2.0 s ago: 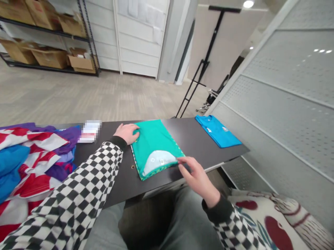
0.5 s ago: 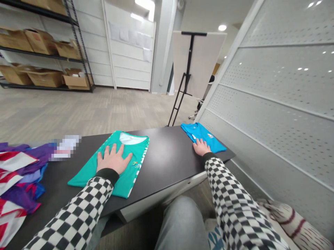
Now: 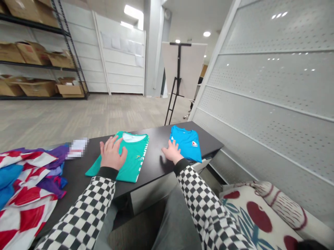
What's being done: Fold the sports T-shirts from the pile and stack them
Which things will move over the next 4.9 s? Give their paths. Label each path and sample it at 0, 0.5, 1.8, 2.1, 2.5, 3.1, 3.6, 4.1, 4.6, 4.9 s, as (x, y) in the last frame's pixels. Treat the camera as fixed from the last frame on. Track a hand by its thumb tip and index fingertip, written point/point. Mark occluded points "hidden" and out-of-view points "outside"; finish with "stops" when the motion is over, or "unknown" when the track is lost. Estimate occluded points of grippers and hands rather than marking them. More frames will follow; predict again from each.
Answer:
teal sports shirt: (124, 156) (124, 156) (135, 188) (165, 241) (192, 131) (183, 144) (182, 147) (180, 146) (180, 142) (187, 137)
folded blue T-shirt: (186, 143) (182, 146) (194, 158) (194, 158) (194, 158) (194, 158) (194, 158) hidden hidden hidden
left hand: (123, 149)/(121, 140) (110, 177)/(110, 168) (79, 220)/(95, 208) (109, 192)/(117, 184) (175, 101)/(170, 101) (161, 153)/(163, 152) (158, 153)/(160, 153) (155, 154)/(157, 156) (148, 152)/(152, 150) (149, 152)/(153, 150)
right hand: (166, 148)/(171, 141) (168, 158)/(173, 150) (169, 201)/(161, 198) (209, 203)/(202, 199) (224, 112)/(224, 112) (193, 164)/(189, 163) (193, 168)/(188, 166) (185, 151)/(184, 149) (173, 143)/(180, 138) (182, 138)/(187, 134)

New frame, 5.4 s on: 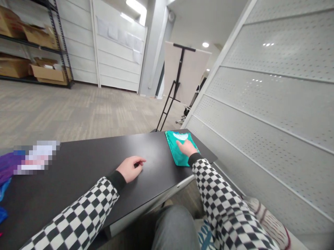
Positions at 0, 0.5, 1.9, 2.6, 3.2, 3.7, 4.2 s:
teal sports shirt: (182, 147) (186, 146) (191, 157) stops
loose blue T-shirt with crest: hidden hidden hidden hidden outside (90, 185) (90, 185)
red and white checkered Modrić jersey: outside outside outside outside outside outside (98, 123)
left hand: (140, 167)/(146, 163) (140, 167)/(144, 164) (125, 171)/(130, 172) unknown
right hand: (176, 142)/(184, 141) (175, 147)/(183, 143) (143, 171)/(142, 164) (143, 173)/(141, 171) (146, 174)/(143, 173) (145, 172)/(142, 171) (146, 170)/(144, 166)

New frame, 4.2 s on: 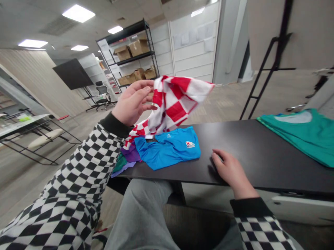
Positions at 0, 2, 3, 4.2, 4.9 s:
loose blue T-shirt with crest: (170, 148) (126, 137) (122, 141) stops
red and white checkered Modrić jersey: (170, 104) (220, 158) (184, 165) (192, 216) (174, 200)
left hand: (151, 88)/(153, 86) (136, 144)/(129, 140) (155, 146)/(157, 149) (156, 182)/(162, 180) (152, 160)/(155, 149)
right hand: (213, 154)/(211, 151) (203, 156)/(206, 151) (228, 164)/(226, 151) (270, 204)/(263, 198) (275, 156)/(280, 167)

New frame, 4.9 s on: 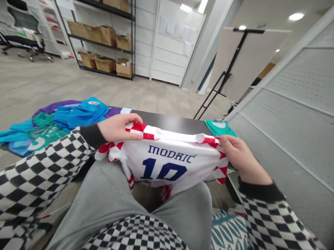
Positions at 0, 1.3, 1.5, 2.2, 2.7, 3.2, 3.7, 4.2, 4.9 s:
red and white checkered Modrić jersey: (166, 161) (169, 149) (169, 147) (169, 144) stops
left hand: (143, 135)/(142, 127) (157, 120)/(151, 122) (156, 118)/(150, 120) (163, 128)/(160, 122) (162, 126)/(158, 120) (164, 127)/(162, 123) (162, 126)/(159, 122) stops
right hand: (218, 138)/(216, 145) (193, 127)/(195, 131) (191, 124)/(194, 128) unknown

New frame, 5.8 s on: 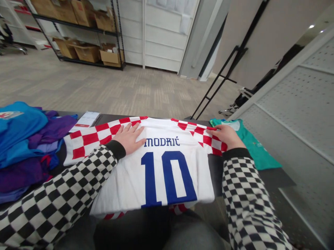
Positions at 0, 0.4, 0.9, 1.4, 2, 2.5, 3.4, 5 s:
red and white checkered Modrić jersey: (157, 165) (155, 164) (154, 163) (160, 164) (137, 167) (147, 162) (147, 158) (139, 157)
left hand: (146, 138)/(143, 127) (145, 139)/(143, 127) (145, 138)/(142, 127) (133, 137)/(137, 135) (124, 125)/(129, 128) (138, 137)/(137, 133) (152, 159)/(156, 146) (209, 220)/(207, 237)
right hand: (207, 131)/(213, 131) (219, 129)/(221, 131) (222, 133)/(223, 129) (213, 129)/(215, 129) (126, 137)/(128, 132) unknown

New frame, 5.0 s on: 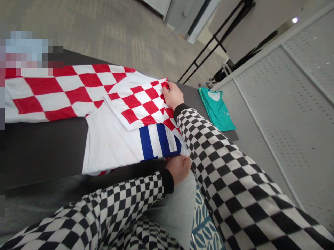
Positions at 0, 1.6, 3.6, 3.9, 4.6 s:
left hand: (191, 163)/(188, 173) (172, 167)/(173, 173) unknown

